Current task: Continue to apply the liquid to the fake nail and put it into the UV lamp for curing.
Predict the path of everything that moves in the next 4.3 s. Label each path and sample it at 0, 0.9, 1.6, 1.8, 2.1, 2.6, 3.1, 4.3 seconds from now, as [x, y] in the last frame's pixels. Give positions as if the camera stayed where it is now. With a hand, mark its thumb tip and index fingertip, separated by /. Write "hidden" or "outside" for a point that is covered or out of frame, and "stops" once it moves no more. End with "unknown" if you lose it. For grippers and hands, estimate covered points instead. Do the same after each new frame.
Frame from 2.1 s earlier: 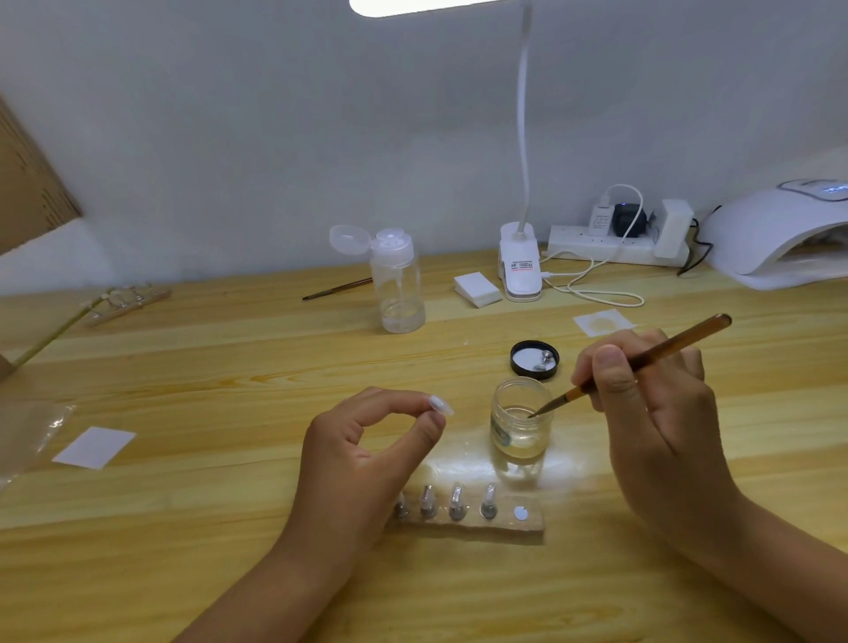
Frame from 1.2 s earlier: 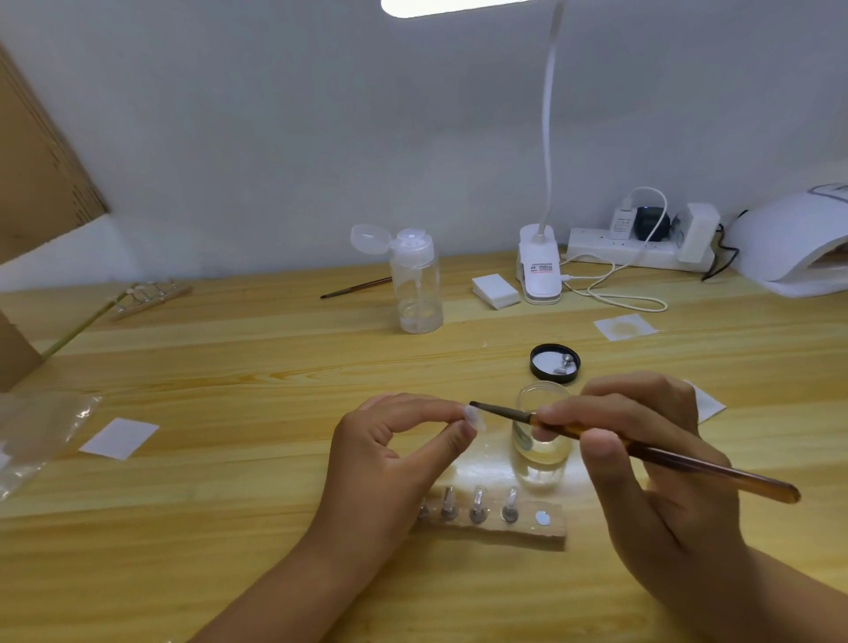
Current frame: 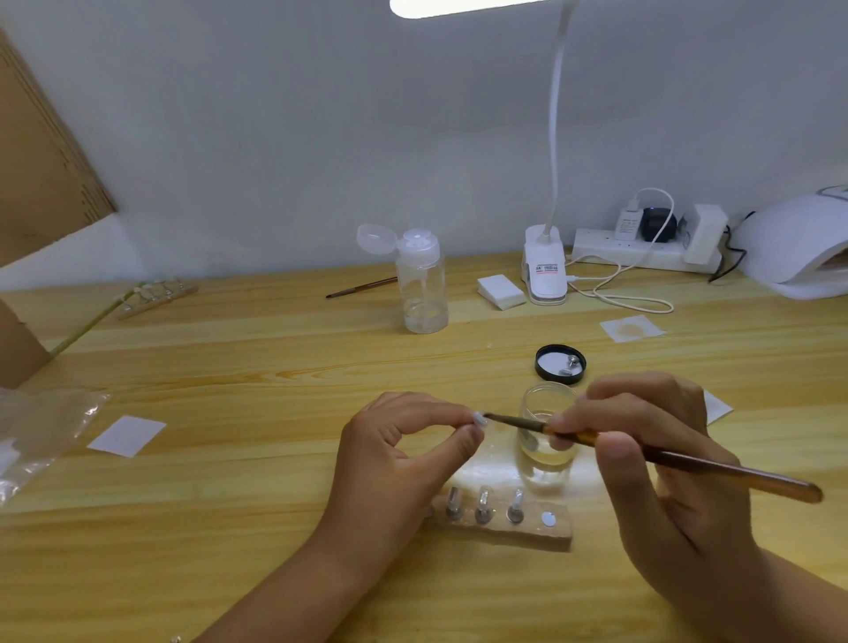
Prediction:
brown-handled nail brush: [653, 455] [641, 455] [641, 452] [664, 460] [658, 458] [658, 465] [652, 435] [638, 457]
right hand: [617, 411]/[557, 424] [606, 411]/[552, 410] [604, 411]/[553, 410] [626, 411]/[566, 421] [619, 412]/[559, 424] [620, 415]/[560, 424] [617, 396]/[562, 407] [602, 413]/[547, 414]

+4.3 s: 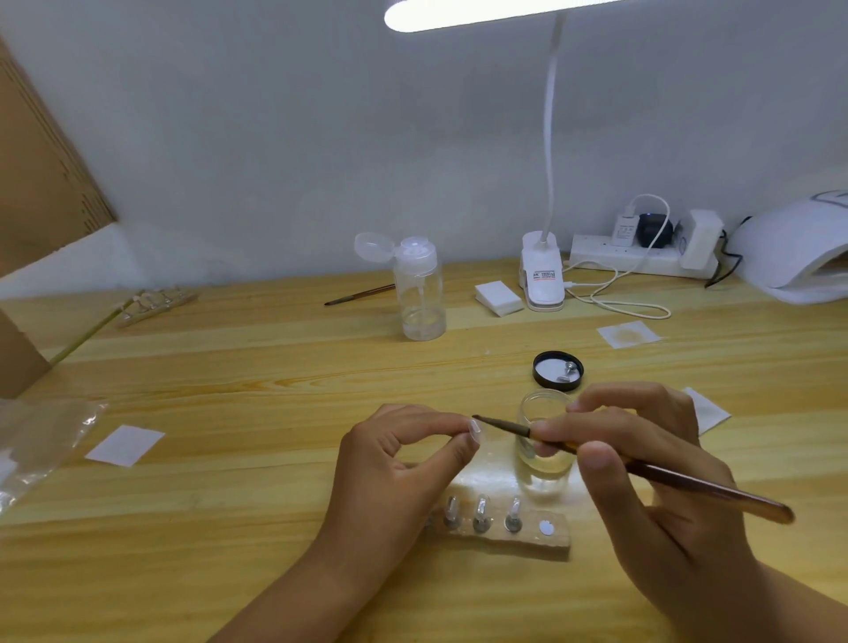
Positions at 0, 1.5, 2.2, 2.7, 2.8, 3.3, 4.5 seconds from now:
brown-handled nail brush: [633, 465] [655, 465] [632, 377] [588, 378] [588, 382] [560, 403] [560, 403]
small translucent fake nail: [474, 428] [476, 431] [541, 493] [558, 523] [557, 523] [554, 514] outside
holder strip with nail tips: [489, 526] [489, 526] [489, 526] [489, 526] [489, 526] [489, 526] outside
left hand: [478, 438]/[481, 425] [479, 442]/[484, 434] [548, 499]/[539, 492] [569, 536]/[550, 518] [569, 536]/[549, 521] [562, 526]/[542, 516] [804, 438]/[770, 418]
right hand: [597, 422]/[543, 422] [608, 418]/[555, 442] [602, 368]/[583, 342] [630, 399]/[557, 353] [628, 399]/[553, 351] [640, 400]/[566, 357] outside

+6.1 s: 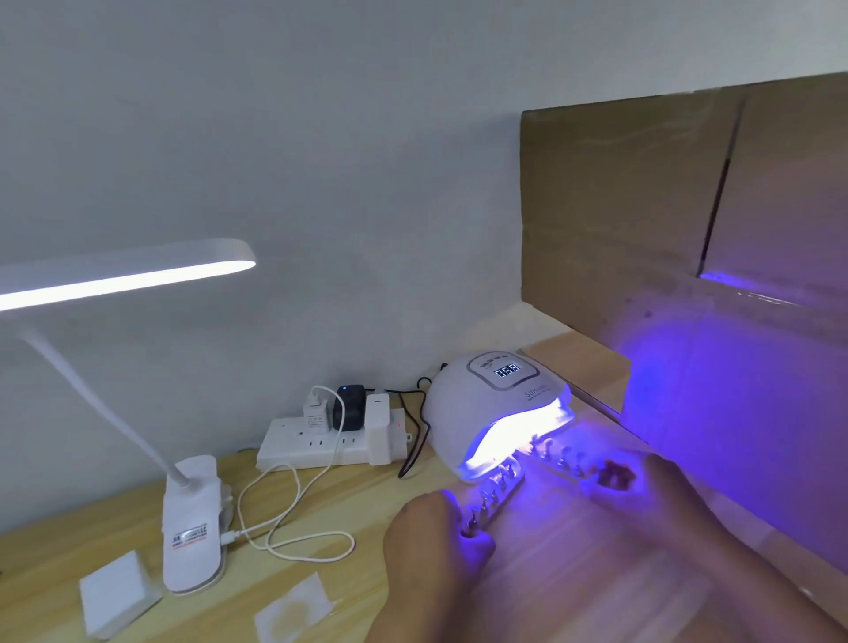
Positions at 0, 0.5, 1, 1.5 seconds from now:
holder strip with nail tips: [489, 500] [488, 477] [488, 456] [480, 461]
holder strip with nail tips: [567, 463] [585, 428] [599, 400] hidden

